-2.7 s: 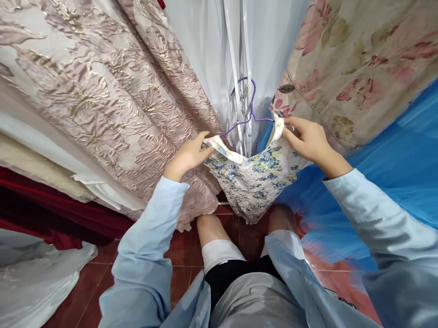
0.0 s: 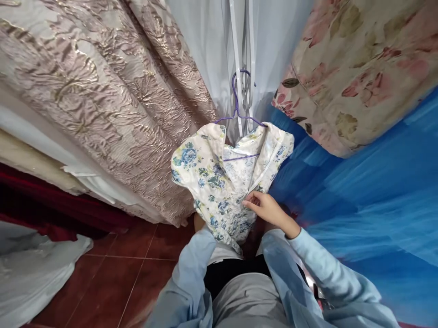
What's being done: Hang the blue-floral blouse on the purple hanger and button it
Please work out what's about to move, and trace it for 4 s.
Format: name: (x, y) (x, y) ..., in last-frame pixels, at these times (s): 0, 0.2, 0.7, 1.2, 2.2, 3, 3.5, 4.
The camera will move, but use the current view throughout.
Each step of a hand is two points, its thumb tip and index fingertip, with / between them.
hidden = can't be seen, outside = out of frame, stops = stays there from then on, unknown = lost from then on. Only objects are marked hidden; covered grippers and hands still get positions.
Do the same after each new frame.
white blouse with blue floral print: (226, 182) (231, 181) (230, 182) (233, 182) (234, 173) (236, 178) (231, 169) (245, 176)
right hand: (243, 202)/(247, 204) (244, 199)/(250, 203) (244, 220)/(245, 220) (244, 221)/(247, 228) (234, 127)/(234, 139) (235, 134)/(238, 145) (235, 191)/(240, 199) (232, 199)/(236, 189)

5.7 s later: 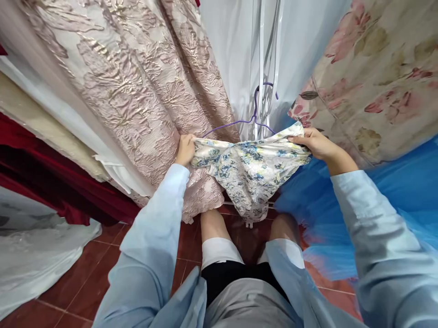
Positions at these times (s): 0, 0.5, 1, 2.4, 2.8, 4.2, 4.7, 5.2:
white blouse with blue floral print: (248, 171) (253, 176) (259, 173) hidden hidden (260, 172) (261, 177) (263, 174)
purple wire hanger: (253, 123) (253, 123) (253, 123) hidden hidden (273, 121) stops
left hand: (195, 140)/(197, 142) (213, 124)/(213, 127) (212, 134)/(214, 137) unknown
right hand: (286, 141)/(289, 141) (279, 144)/(280, 148) (308, 137)/(317, 152) unknown

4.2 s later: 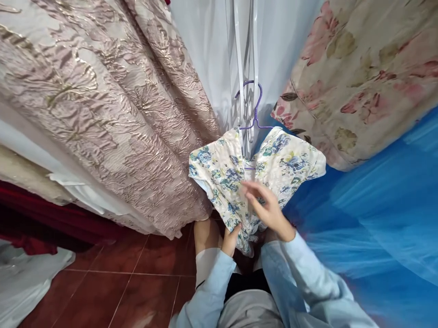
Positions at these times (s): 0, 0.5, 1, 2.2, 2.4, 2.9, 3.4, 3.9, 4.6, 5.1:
white blouse with blue floral print: (248, 178) (249, 182) (251, 179) (250, 172) (253, 162) (255, 164) (253, 177) (252, 186) (248, 188) (248, 177)
left hand: (243, 225)/(238, 218) (240, 224)/(237, 218) (242, 231)/(240, 227) (251, 193)/(244, 188) (254, 174)/(253, 177) (254, 172)/(252, 176) (249, 166)/(244, 160) (247, 144)/(247, 147) (247, 152)/(247, 154) (182, 127)/(188, 129)
right hand: (249, 188)/(244, 177) (246, 224)/(249, 227) (244, 229)/(248, 238) (254, 155)/(255, 164) (253, 161)/(255, 170) (252, 164)/(255, 173) (257, 145)/(255, 155) (248, 162)/(251, 171) (248, 158)/(250, 164) (241, 200)/(247, 209)

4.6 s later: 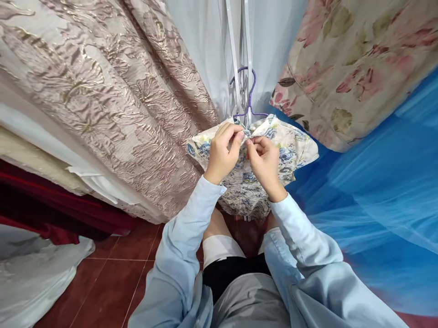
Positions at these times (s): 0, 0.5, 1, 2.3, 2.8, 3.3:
white blouse with blue floral print: (246, 169) (247, 160) (252, 175) (291, 192) (258, 178) (248, 166)
left hand: (244, 132)/(244, 135) (181, 112)/(188, 116) unknown
right hand: (245, 139)/(248, 146) (242, 184)/(248, 193) (244, 203)/(248, 195) (338, 147)/(344, 154) (288, 121)/(287, 129) (288, 125)/(292, 135)

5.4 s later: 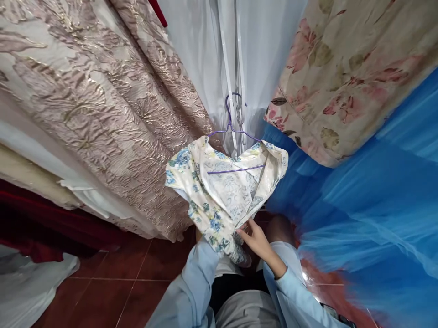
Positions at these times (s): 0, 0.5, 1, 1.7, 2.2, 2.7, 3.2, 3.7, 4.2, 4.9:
white blouse with blue floral print: (227, 196) (230, 192) (232, 186) (231, 177) (235, 180) (233, 187) (233, 178) (230, 181) (252, 201) (275, 209)
right hand: (237, 229)/(241, 229) (234, 224)/(238, 233) (240, 222)/(240, 230) (234, 163)/(231, 170) (234, 138)/(229, 146) (234, 150)/(233, 161) (233, 185)/(231, 193) (232, 206)/(231, 211) (228, 214)/(232, 201) (292, 174)/(284, 173)

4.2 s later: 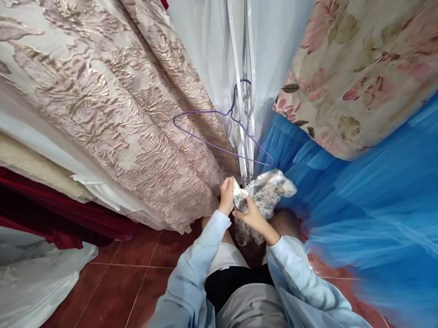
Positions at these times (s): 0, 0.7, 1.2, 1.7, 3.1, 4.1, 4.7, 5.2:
white blouse with blue floral print: (260, 196) (285, 204) (261, 192) (249, 181) (249, 181) (247, 188) (249, 181) (255, 177)
purple wire hanger: (227, 126) (227, 126) (227, 126) (227, 126) (203, 138) (272, 122) (253, 124) (257, 123)
right hand: (236, 209)/(239, 195) (306, 168)/(297, 167) (267, 130)/(275, 136) (268, 137)/(273, 140) (250, 139)/(258, 146) (310, 148)/(308, 159) (301, 146)/(301, 134) (247, 209)/(249, 207)

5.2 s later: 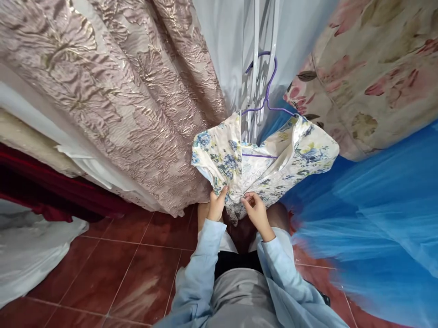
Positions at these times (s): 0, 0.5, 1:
left hand: (228, 186)/(225, 181) (232, 187)/(228, 179) (231, 202)/(228, 197)
right hand: (242, 199)/(244, 198) (243, 201)/(244, 200) (244, 206)/(246, 209)

